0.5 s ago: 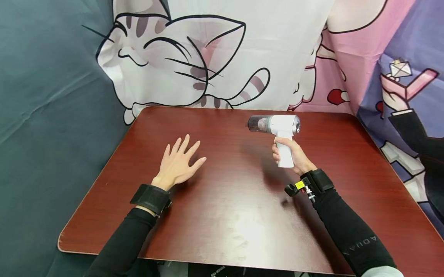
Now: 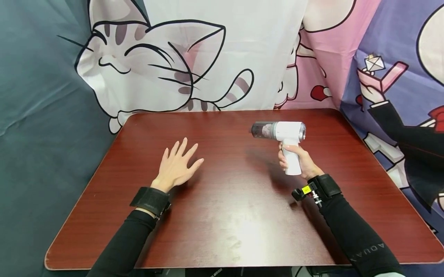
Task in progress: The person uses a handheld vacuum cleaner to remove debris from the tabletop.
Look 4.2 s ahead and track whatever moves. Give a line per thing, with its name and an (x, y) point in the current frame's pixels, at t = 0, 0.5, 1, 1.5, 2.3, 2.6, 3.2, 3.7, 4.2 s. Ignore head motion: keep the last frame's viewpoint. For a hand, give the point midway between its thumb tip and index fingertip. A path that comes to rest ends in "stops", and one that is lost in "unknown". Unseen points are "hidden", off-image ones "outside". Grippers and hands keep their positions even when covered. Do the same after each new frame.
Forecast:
white handheld vacuum cleaner: (287, 135) (287, 138) (293, 136) (305, 133) (323, 131) (322, 129) (316, 120) (316, 118) hidden
right hand: (276, 150) (279, 152) (282, 150) (295, 138) (314, 139) (315, 136) (311, 127) (312, 125) unknown

